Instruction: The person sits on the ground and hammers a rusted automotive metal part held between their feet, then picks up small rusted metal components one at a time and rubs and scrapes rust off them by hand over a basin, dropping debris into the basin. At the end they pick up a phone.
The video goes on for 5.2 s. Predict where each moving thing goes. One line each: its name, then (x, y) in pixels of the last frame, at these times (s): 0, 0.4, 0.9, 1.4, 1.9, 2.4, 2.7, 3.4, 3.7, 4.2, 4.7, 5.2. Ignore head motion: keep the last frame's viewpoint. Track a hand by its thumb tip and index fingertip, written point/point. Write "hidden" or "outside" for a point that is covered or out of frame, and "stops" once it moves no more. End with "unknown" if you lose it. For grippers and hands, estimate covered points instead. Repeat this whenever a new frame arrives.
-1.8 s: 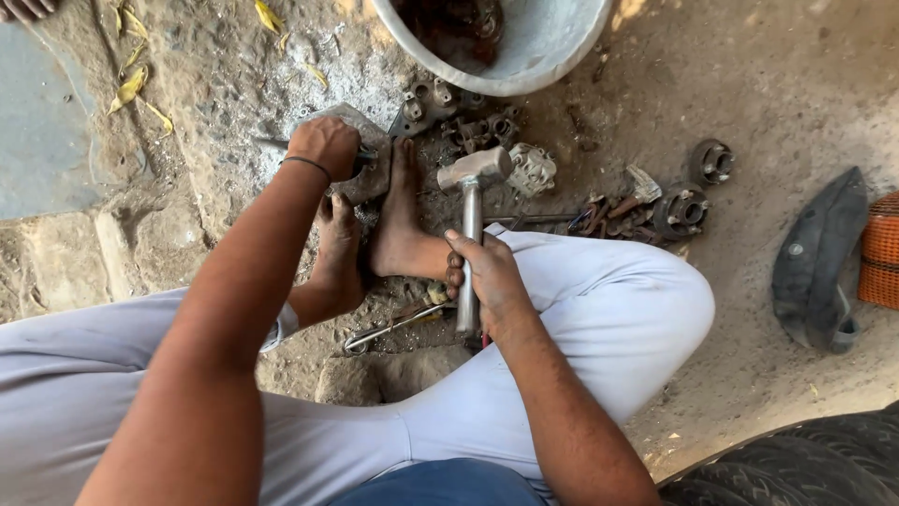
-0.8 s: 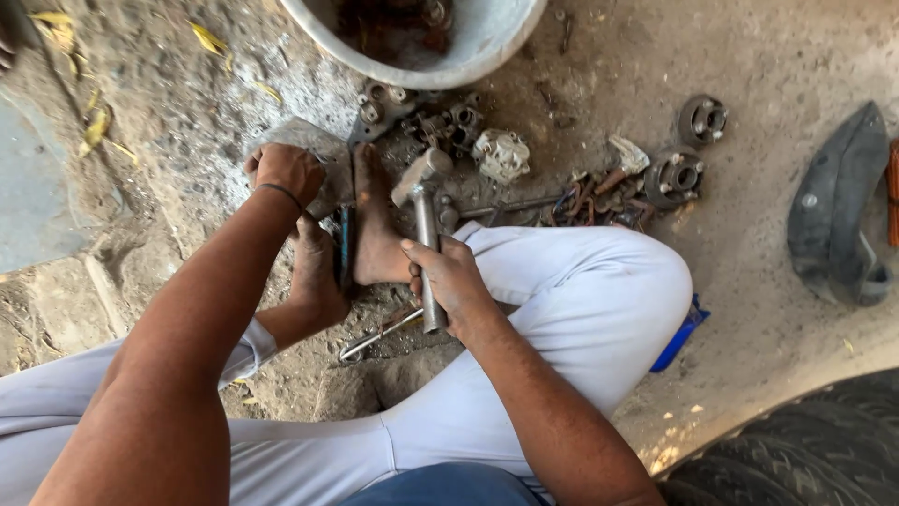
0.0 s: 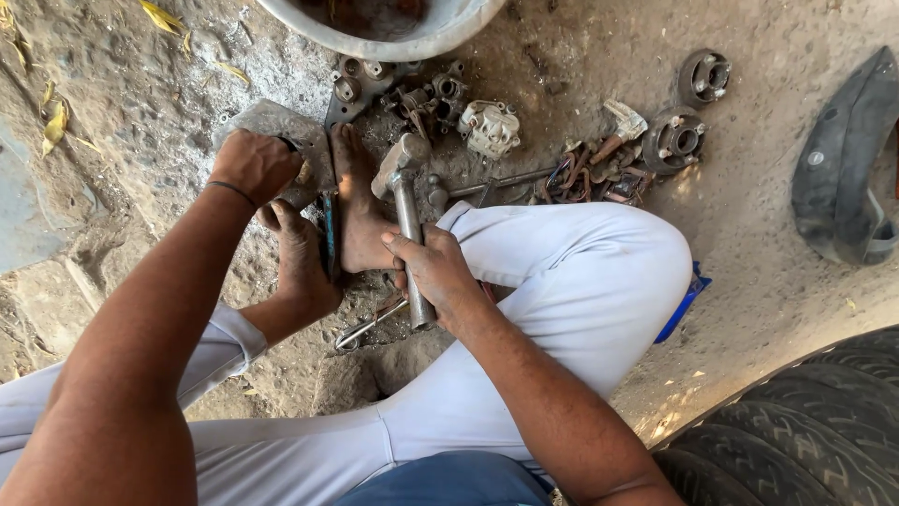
steel-handled hammer: (407, 215) (407, 218) (415, 187) (388, 187) (343, 186) stops
small copper wire coil: hidden hidden (260, 127) (328, 242) (351, 247) (352, 228) (357, 233) (368, 247) (352, 247) (361, 255) (365, 250) (343, 254)
left hand: (269, 179)/(252, 177) (270, 233)/(291, 164) (280, 129)/(273, 120) (302, 299)/(313, 267) (325, 267)/(329, 226) (336, 243)/(339, 204) (344, 241)/(339, 211) (352, 259)/(356, 225) (373, 270)/(349, 235) (373, 278)/(356, 243) (366, 276)/(354, 233) (356, 286)/(341, 235)
right hand: (387, 237)/(387, 236) (387, 239)/(388, 239) (406, 220)/(408, 217) (370, 243)/(366, 242) (352, 273)/(359, 232) (353, 254)/(363, 221) (375, 232)/(366, 227) (396, 216)/(390, 237) (370, 236)/(367, 236) (385, 222)/(371, 226) (392, 220)/(383, 228) (379, 275)/(350, 225)

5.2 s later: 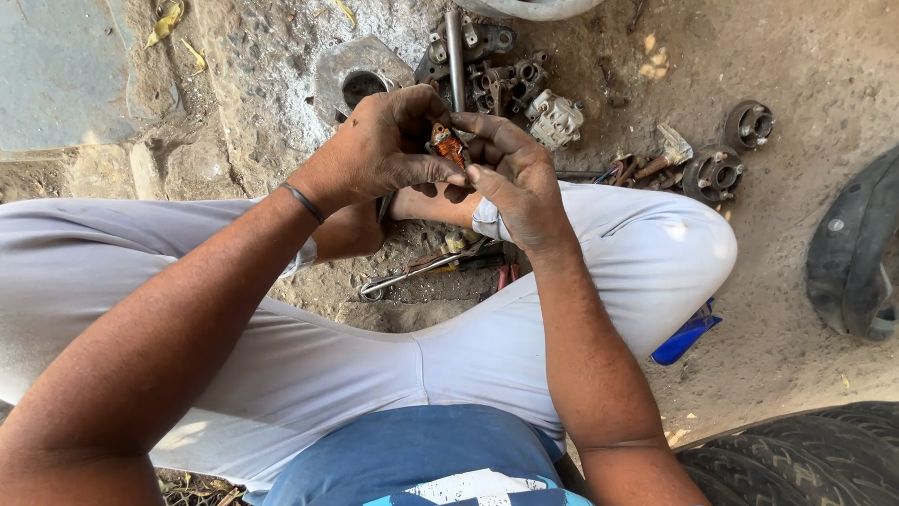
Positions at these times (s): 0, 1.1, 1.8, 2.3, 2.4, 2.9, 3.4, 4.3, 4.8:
small copper wire coil: (447, 146) (438, 139) (434, 135) (440, 149) (442, 154) (436, 148) (436, 136) (431, 142) (424, 141)
left hand: (453, 175)/(446, 132) (468, 167)/(449, 122) (437, 147)/(441, 129) (449, 160)/(449, 150) (451, 165)/(452, 154) (444, 154)/(452, 141) (450, 156)/(442, 138) (435, 145)/(430, 136) (445, 152)/(441, 139)
right hand: (474, 172)/(460, 122) (459, 153)/(464, 150) (458, 157)/(463, 143) (471, 160)/(468, 154) (471, 161)/(469, 158) (461, 157)/(471, 158) (470, 151)/(466, 154) (469, 146)/(467, 152) (470, 147)/(464, 139)

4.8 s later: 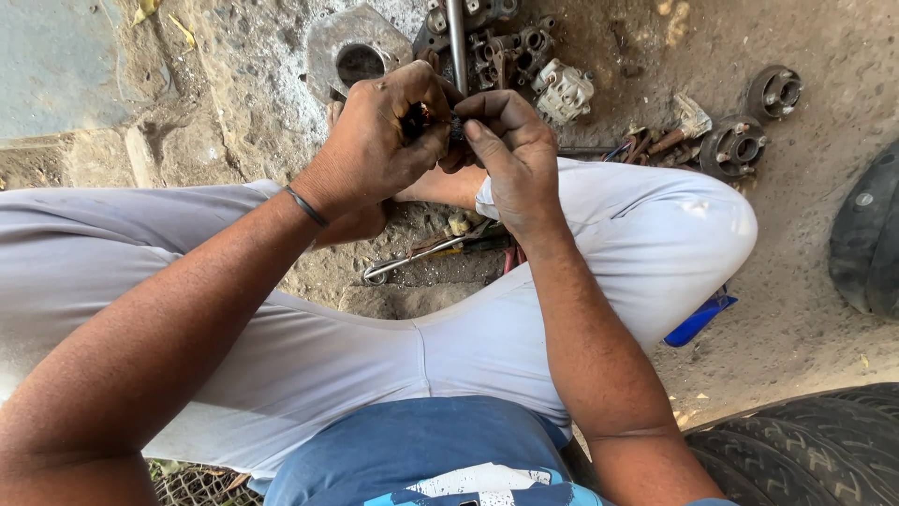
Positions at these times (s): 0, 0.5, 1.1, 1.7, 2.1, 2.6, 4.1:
small copper wire coil: (419, 118) hidden hidden (434, 111) (430, 119) (439, 123) (434, 95)
small dark metal core piece: (455, 131) (455, 128) (454, 125) (457, 124) (449, 132) (470, 117) (473, 116)
left hand: (442, 129)/(437, 115) (451, 143)/(440, 116) (435, 105)/(432, 101) (444, 127)/(434, 103) (433, 122)/(430, 109) (443, 107)/(450, 103) (434, 80)/(438, 92)
right hand: (469, 124)/(462, 115) (452, 134)/(463, 103) (469, 131)/(484, 97) (475, 142)/(476, 116) (423, 164)/(446, 110) (482, 139)/(477, 95) (474, 123)/(490, 96)

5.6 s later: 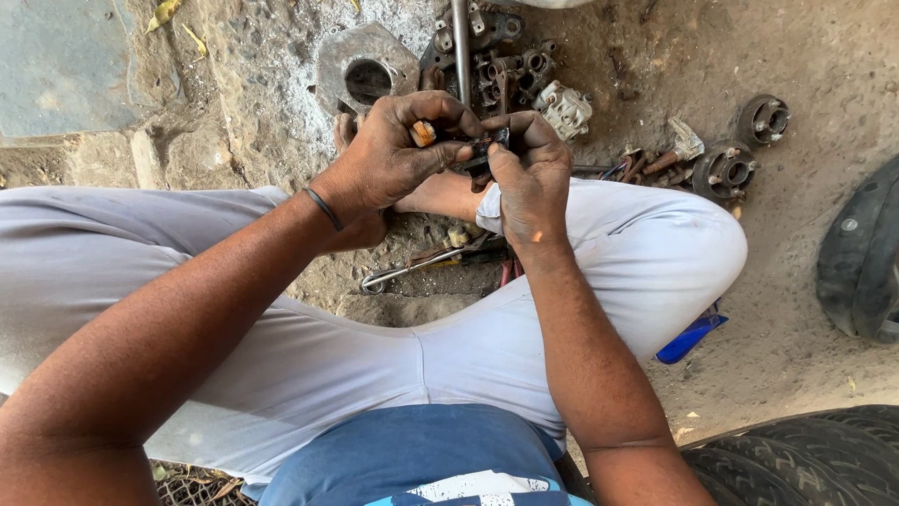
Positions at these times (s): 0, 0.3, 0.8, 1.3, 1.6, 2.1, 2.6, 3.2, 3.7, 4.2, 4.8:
small copper wire coil: (423, 134) (429, 139) (431, 132) outside hidden hidden hidden hidden (446, 92) (442, 80) (452, 78)
small dark metal core piece: (485, 152) (482, 155) (474, 139) (534, 120) (538, 113) (550, 119) (549, 117) hidden hidden hidden hidden
round grey metal basin: (551, 3) (551, 3) (551, 3) (551, 3) (551, 3) outside outside outside (394, 133) (389, 114) (398, 97)
left hand: (470, 157)/(470, 142) (475, 161)/(468, 142) (458, 131)/(449, 125) outside outside outside outside/(452, 8) (457, 104)/(447, 110) (463, 132)/(450, 107) (443, 104)/(441, 77) (449, 108)/(458, 91)
right hand: (492, 147)/(491, 132) (484, 140)/(490, 139) (470, 135)/(480, 130) (517, 123)/(522, 113) (523, 115)/(528, 99) (545, 119)/(536, 116) (529, 113)/(534, 115) (585, 62)/(543, 60) (530, 146)/(544, 111) (505, 113)/(556, 77) (456, 89)/(449, 101)

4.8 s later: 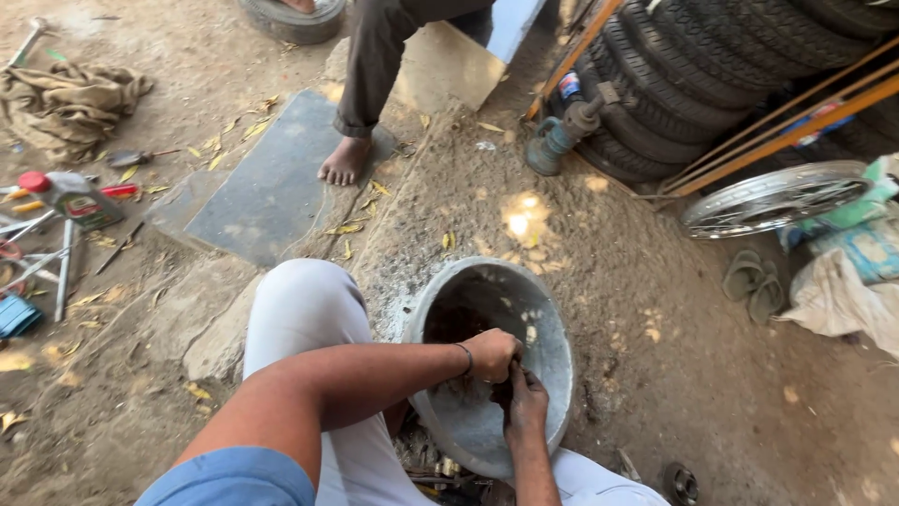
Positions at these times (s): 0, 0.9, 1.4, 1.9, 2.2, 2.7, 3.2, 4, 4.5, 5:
small copper wire coil: (519, 356) (528, 358) (529, 354) (512, 358) (502, 360) (498, 354) (509, 366) (517, 367) (523, 365) (511, 376)
loose bunch of copper wire strands: hidden hidden hidden hidden hidden (502, 377) hidden hidden (528, 402) (520, 398)
left hand: (506, 370)/(512, 364) (530, 356)/(529, 354) (539, 352)/(528, 346) (532, 367)/(518, 348) (516, 347)/(509, 354) (511, 334)/(510, 346) (520, 366)/(521, 360) (515, 368)/(520, 364) (515, 363)/(523, 358) (518, 364)/(512, 360)
right hand: (517, 362)/(507, 367) (532, 364)/(529, 359) (519, 363)/(518, 366) (512, 369)/(514, 360) (511, 382)/(514, 393) (504, 389)/(506, 393) (494, 380)/(509, 369) (517, 378)/(521, 383) (534, 379)/(536, 384) (528, 380)/(531, 384)

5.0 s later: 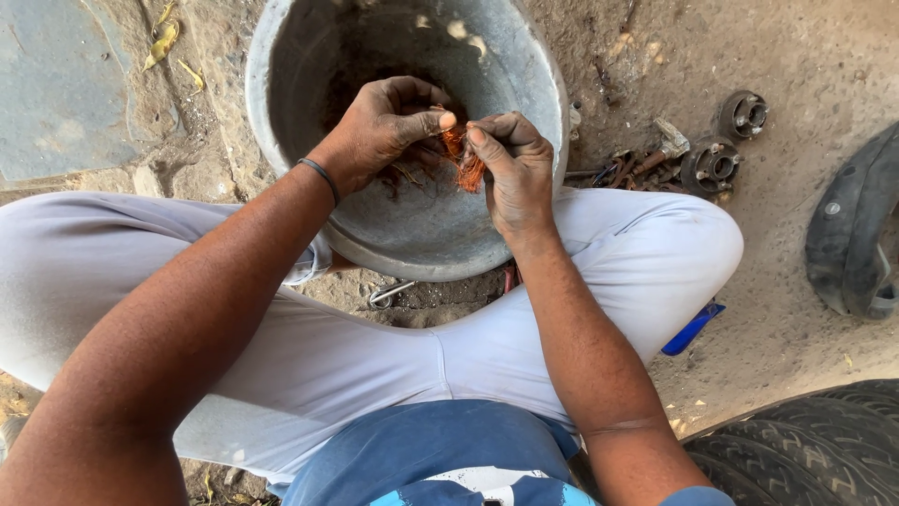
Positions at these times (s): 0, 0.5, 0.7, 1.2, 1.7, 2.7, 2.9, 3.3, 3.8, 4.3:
small copper wire coil: (451, 138) (433, 99) (421, 99) (409, 88) (406, 62) (461, 121) (465, 119) (465, 108) (474, 123) (455, 106)
left hand: (449, 119)/(446, 108) (414, 78)/(435, 74) (406, 72)/(433, 74) (410, 53)/(421, 47) (412, 41)/(420, 34) (469, 147)/(478, 92) (470, 150)/(480, 88) (475, 143)/(471, 71) (472, 153)/(487, 86) (449, 128)/(456, 84)
right hand: (472, 135)/(477, 138) (469, 138)/(475, 140) (476, 132)/(482, 135) (460, 139)/(468, 148) (461, 141)/(470, 150) (475, 127)/(468, 112) (480, 123)/(471, 121) (480, 124)/(483, 111) (485, 131)/(491, 138) (496, 127)/(502, 120)

